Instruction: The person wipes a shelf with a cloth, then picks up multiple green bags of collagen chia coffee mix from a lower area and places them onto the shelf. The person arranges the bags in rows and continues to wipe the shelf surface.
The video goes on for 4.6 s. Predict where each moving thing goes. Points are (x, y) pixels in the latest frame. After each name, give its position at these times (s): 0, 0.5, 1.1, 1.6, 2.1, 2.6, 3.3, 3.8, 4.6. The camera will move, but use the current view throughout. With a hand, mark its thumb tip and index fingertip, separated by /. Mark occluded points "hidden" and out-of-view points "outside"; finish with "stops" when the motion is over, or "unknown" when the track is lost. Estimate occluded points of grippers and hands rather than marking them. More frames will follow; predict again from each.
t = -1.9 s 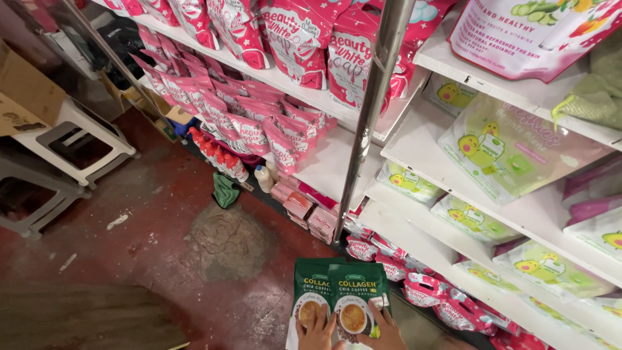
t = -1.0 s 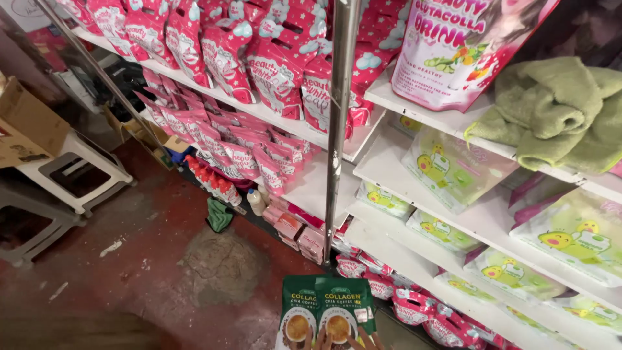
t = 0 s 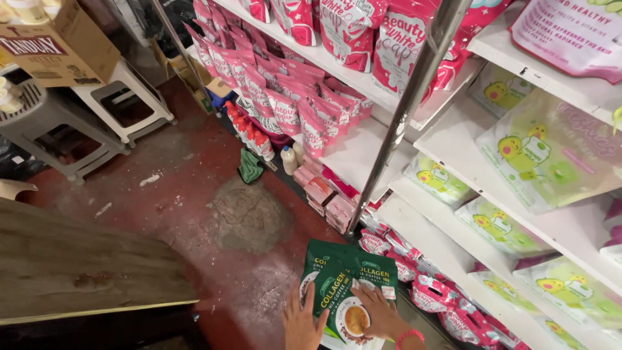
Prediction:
left hand: (327, 311)/(309, 283) (319, 311)/(311, 291) (331, 306)/(320, 282) (335, 305)/(323, 275) (350, 312)/(336, 277) (487, 230)/(458, 162) unknown
right hand: (364, 338)/(354, 289) (357, 330)/(366, 288) (359, 324)/(373, 288) (368, 315)/(384, 285) (388, 321)/(407, 281) (556, 289)/outside unknown

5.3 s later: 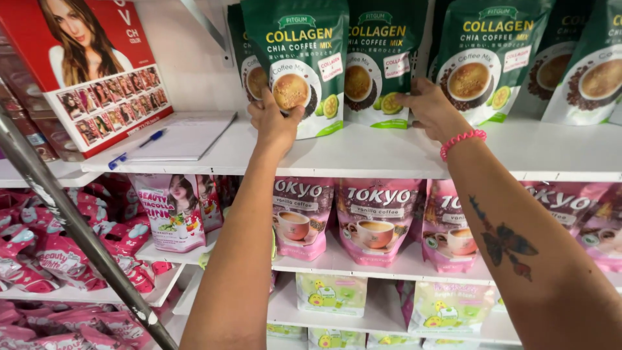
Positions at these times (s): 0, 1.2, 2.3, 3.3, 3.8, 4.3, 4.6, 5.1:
green collagen coffee bag: (296, 68) (110, 257) outside outside outside outside outside outside
green collagen coffee bag: (381, 63) (292, 178) outside outside outside outside outside outside
left hand: (302, 111)/(262, 87) (164, 299)/(131, 278) outside outside outside outside outside unknown
right hand: (396, 99)/(406, 85) (346, 190)/(345, 181) outside outside outside outside outside outside

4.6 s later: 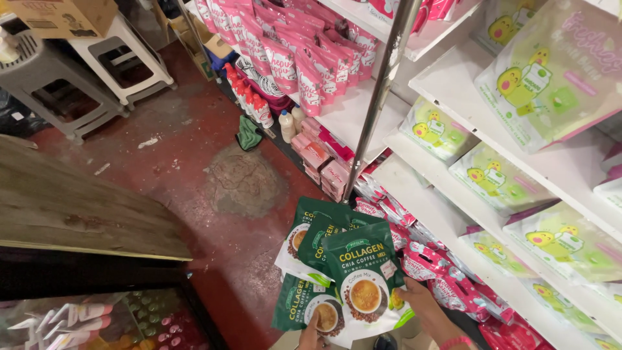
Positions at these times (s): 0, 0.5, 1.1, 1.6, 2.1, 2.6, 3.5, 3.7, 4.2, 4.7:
green collagen coffee bag: (311, 309) (304, 294) (293, 269) (304, 245) (307, 243) hidden hidden hidden hidden hidden
green collagen coffee bag: (364, 282) (374, 281) (362, 268) (346, 267) (346, 262) (344, 265) (323, 249) (324, 247) (324, 219) (311, 195)
right hand: (396, 290)/(392, 280) (401, 293)/(395, 285) (391, 280)/(384, 272) (379, 278)/(373, 273) (372, 276)/(366, 270) (366, 282)/(360, 277) (346, 268)/(345, 259) (347, 267)/(348, 254) (347, 239)/(344, 231) (334, 212)/(341, 212)

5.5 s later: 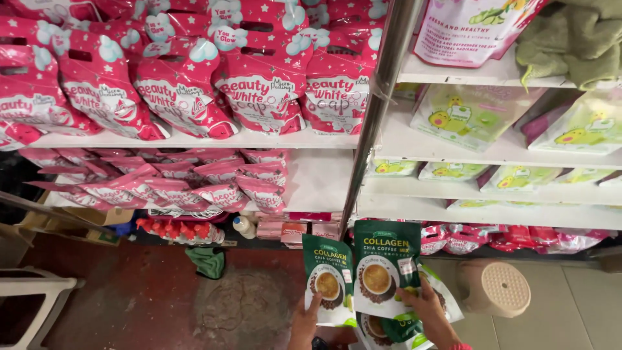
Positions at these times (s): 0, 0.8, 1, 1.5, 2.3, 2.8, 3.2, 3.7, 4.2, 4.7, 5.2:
green collagen coffee bag: (328, 279) (324, 225) (328, 207) (327, 189) (334, 188) (331, 197) stops
green collagen coffee bag: (386, 269) (340, 223) (342, 207) (342, 198) (348, 194) (345, 202) stops
left hand: (318, 294)/(316, 289) (332, 250)/(320, 237) (334, 227)/(324, 214) (336, 227)/(326, 205) (338, 219)/(330, 197) (343, 237)/(327, 214) (359, 261)/(341, 233) (397, 310)/(370, 281) (464, 283)/(431, 247) (482, 250)/(452, 212) (527, 251)/(497, 220)
right hand: (399, 290)/(403, 274) (346, 244)/(353, 230) (344, 228)/(351, 219) (342, 238)/(350, 215) (344, 231)/(350, 209) (354, 254)/(364, 229) (386, 275)/(396, 248) (465, 308)/(473, 278) (573, 261)/(598, 231) outside (601, 231)/(612, 189)

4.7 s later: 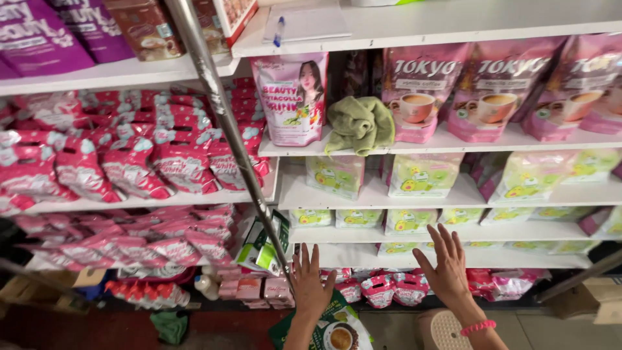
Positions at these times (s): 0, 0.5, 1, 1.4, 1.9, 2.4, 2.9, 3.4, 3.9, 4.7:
left hand: (334, 272)/(313, 245) (357, 269)/(331, 247) (444, 217)/(417, 183) (539, 152)/(532, 96) outside outside outside (507, 3)/outside (489, 10)/outside (493, 14)/outside
right hand: (416, 254)/(431, 226) (403, 252)/(405, 223) (504, 197)/(518, 160) outside outside outside outside outside outside outside

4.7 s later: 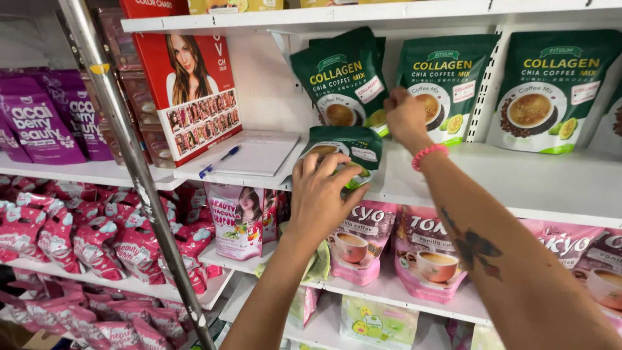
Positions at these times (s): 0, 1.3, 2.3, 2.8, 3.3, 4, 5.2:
green collagen coffee bag: (342, 154) (343, 174) outside hidden hidden (304, 166) (310, 167)
green collagen coffee bag: (342, 86) (509, 162) (361, 324) outside outside (301, 131) (316, 140)
green collagen coffee bag: (443, 87) (443, 87) (443, 87) (443, 87) (443, 87) (443, 87) (457, 91)
left hand: (366, 188)/(357, 173) (329, 164)/(285, 170) outside/(315, 344) outside outside (286, 112)/(272, 121) (412, 174)/(402, 137)
right hand: (387, 99)/(390, 97) (574, 131)/(563, 132) (415, 297)/(411, 308) outside outside/(366, 311) (347, 123)/(341, 123) (471, 106)/(475, 100)

